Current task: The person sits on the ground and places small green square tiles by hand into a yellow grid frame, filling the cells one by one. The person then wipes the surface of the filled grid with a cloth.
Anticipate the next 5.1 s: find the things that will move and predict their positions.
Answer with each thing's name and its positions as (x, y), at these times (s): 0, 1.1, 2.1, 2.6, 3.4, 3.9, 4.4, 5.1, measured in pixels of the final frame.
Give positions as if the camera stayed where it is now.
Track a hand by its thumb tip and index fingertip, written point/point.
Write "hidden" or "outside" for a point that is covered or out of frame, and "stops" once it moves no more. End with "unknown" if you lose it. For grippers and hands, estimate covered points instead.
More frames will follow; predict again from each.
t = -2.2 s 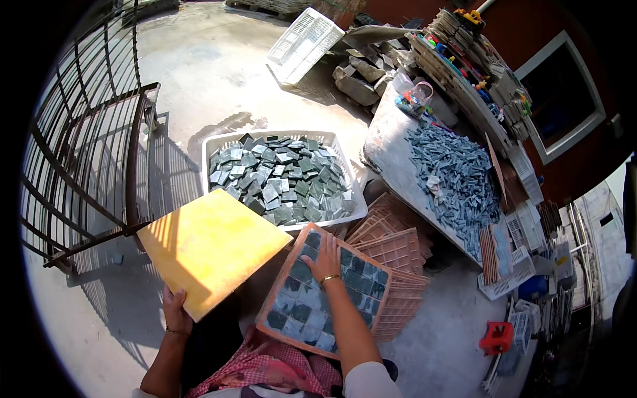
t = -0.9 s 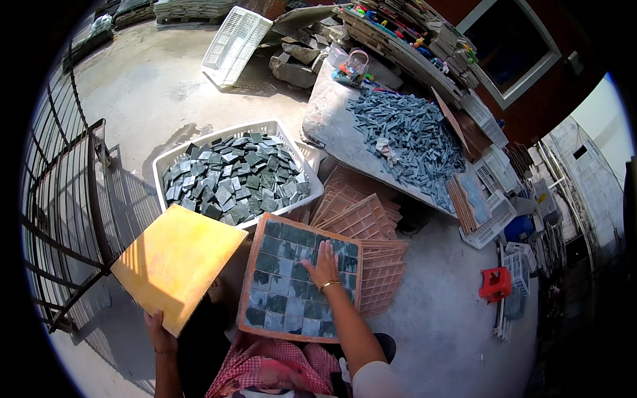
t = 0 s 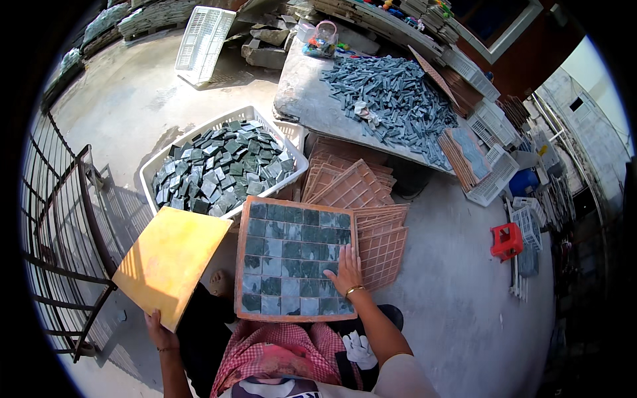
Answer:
yellow grid frame: (171, 263) (273, 257) (278, 236) (291, 247) (283, 247) (274, 247) (266, 245) (276, 249)
left hand: (155, 309)/(151, 295) (219, 303)/(223, 279) (165, 210)/(212, 204) (239, 264)/(239, 271) (272, 312)/(285, 282) (266, 314)/(272, 284) (216, 253)/(201, 231) (231, 262)/(225, 246)
right hand: (325, 270)/(344, 246) (347, 294)/(337, 291) (373, 315)/(368, 305) (349, 308)/(340, 301) (300, 315)/(299, 317) (289, 304)/(287, 305) (338, 279)/(335, 280) (347, 275)/(337, 281)

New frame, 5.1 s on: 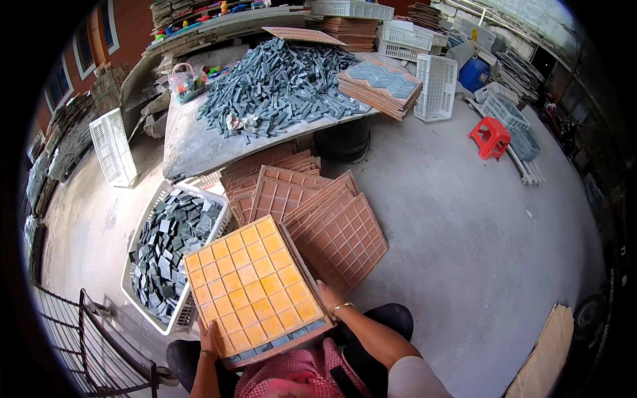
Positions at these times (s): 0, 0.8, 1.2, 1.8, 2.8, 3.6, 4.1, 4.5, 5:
white work glove: hidden (326, 282) (370, 265) hidden (379, 289) (280, 209) stops
left hand: (212, 322)/(203, 311) (232, 327)/(215, 311) (229, 326)/(212, 315) (206, 284)/(203, 276) (167, 291)/(158, 279) (194, 281)/(195, 279) (198, 274)/(198, 273) (194, 273)/(195, 271) (203, 280)/(206, 281)
right hand: (317, 279)/(317, 286) (315, 291)/(319, 275) (363, 279)/(365, 262) (399, 344)/(399, 329) (365, 280)/(369, 271) (192, 238)/(185, 217) (167, 244)/(152, 231) (167, 237)/(158, 236) (166, 304)/(153, 301)

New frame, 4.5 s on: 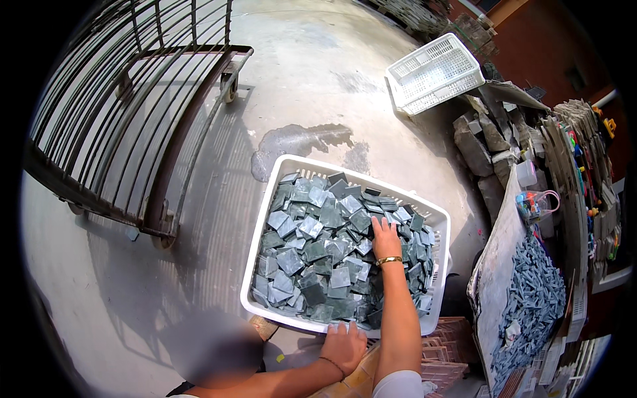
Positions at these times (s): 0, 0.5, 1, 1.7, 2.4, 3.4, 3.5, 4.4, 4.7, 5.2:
handful of green tiles: hidden hidden hidden (308, 280) (302, 285) outside outside hidden hidden outside
left hand: (359, 345)/(357, 335) (349, 350)/(344, 341) (288, 283)/(271, 270) (300, 276)/(270, 259) (295, 271)/(274, 263) outside outside (330, 292)/(309, 266) (334, 291)/(312, 264) (335, 302)/(317, 260)
right hand: (376, 237)/(373, 219) (286, 269)/(281, 241) (313, 285)/(313, 261) (304, 262)/(331, 244) (297, 269)/(305, 272) outside/(392, 395) outside (352, 262)/(376, 254) (344, 277)/(357, 273) (335, 289)/(352, 281)

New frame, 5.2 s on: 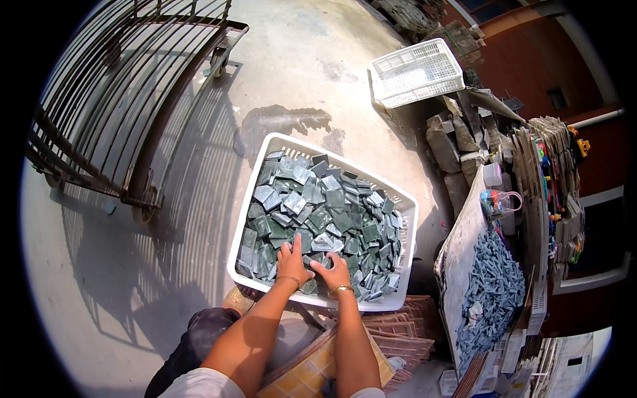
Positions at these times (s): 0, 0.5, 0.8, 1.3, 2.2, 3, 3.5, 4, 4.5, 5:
handful of green tiles: (316, 265) (318, 266) (316, 266) (329, 262) (341, 375) hidden hidden hidden hidden hidden
handful of green tiles: hidden hidden hidden hidden hidden (288, 250) (287, 255) (288, 267) (365, 340) (351, 374)
left hand: (312, 276)/(297, 235) (305, 289)/(308, 246) (303, 287)/(312, 246) (316, 282)/(326, 245) (344, 351)/(359, 334) (273, 244)/(259, 215) (262, 236)/(268, 230) (289, 255)/(283, 249) (353, 344)/(357, 333) (308, 368)/(314, 358)
right hand: (312, 264)/(327, 257) (309, 272)/(322, 260) (309, 273)/(322, 259) (325, 266)/(333, 252) (350, 392)/(369, 374) (302, 258)/(324, 224) (302, 264)/(317, 249) (294, 256)/(303, 252) (361, 341)/(372, 334) outside

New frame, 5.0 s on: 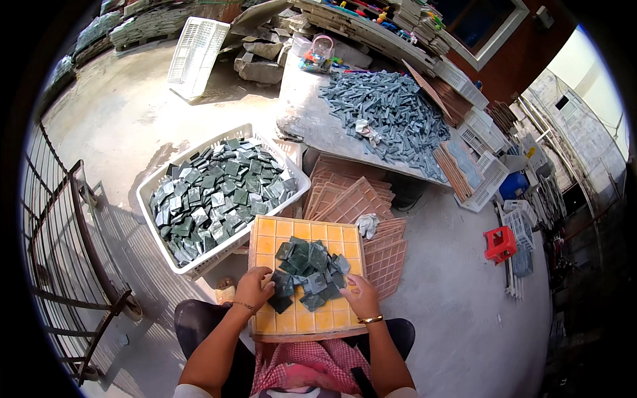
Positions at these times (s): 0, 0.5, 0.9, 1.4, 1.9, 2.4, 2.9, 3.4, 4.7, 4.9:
green square tile: hidden hidden hidden (329, 278) (329, 278) (344, 282) (337, 313) (337, 317) hidden hidden
green square tile: hidden hidden hidden hidden hidden hidden (301, 311) (302, 311) (321, 319) (320, 318)
left hand: (273, 284)/(269, 273) (280, 323)/(279, 318) (269, 314)/(270, 311) (279, 318)/(279, 315) (288, 319)/(289, 316) (309, 312)/(299, 289) (301, 321)/(296, 301) (291, 326)/(288, 303) (280, 330)/(280, 311) (274, 323)/(270, 308)
right hand: (339, 290)/(347, 275) (322, 284)/(327, 273) (361, 307)/(360, 302) (354, 311)/(354, 304) (349, 322)/(350, 308) (348, 286)/(350, 278) (342, 314)/(339, 302) (342, 325)/(337, 308) (324, 329)/(325, 309) (316, 325)/(321, 304)

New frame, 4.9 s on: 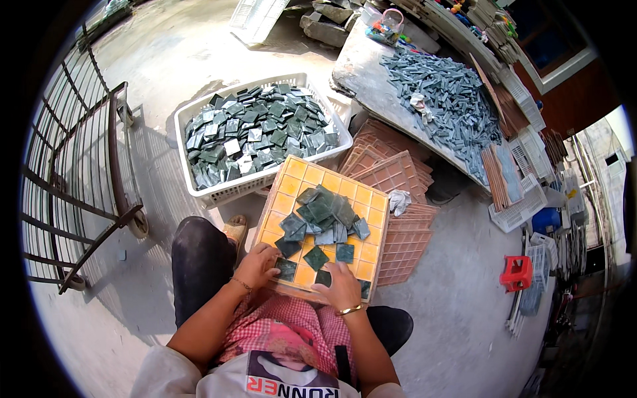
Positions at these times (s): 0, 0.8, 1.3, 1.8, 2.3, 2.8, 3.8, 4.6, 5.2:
green square tile: (317, 258) (306, 273) (303, 274) stops
dark green square tile: (288, 247) (275, 251) (265, 262) (261, 263) (260, 268) (261, 261) stops
green square tile: hidden hidden hidden hidden (300, 236) (301, 236) (296, 250) stops
green square tile: hidden (292, 224) (292, 224) (292, 224) (292, 224) (292, 224) (292, 224) (292, 224) (306, 230)
left hand: (274, 269)/(276, 252) (274, 262)/(271, 244) (257, 270)/(265, 250) (244, 251)/(244, 239) (248, 250)/(247, 241) (266, 275)/(259, 237) (259, 251)/(252, 233) (268, 253)/(267, 245) (276, 261)/(277, 257)
right hand: (317, 285)/(329, 264) (308, 286)/(310, 264) (287, 277)/(292, 255) (273, 270)/(277, 258) (274, 282)/(276, 261) (291, 255)/(300, 239) (299, 260)/(302, 239) (296, 258)/(299, 245) (315, 231)/(315, 230)

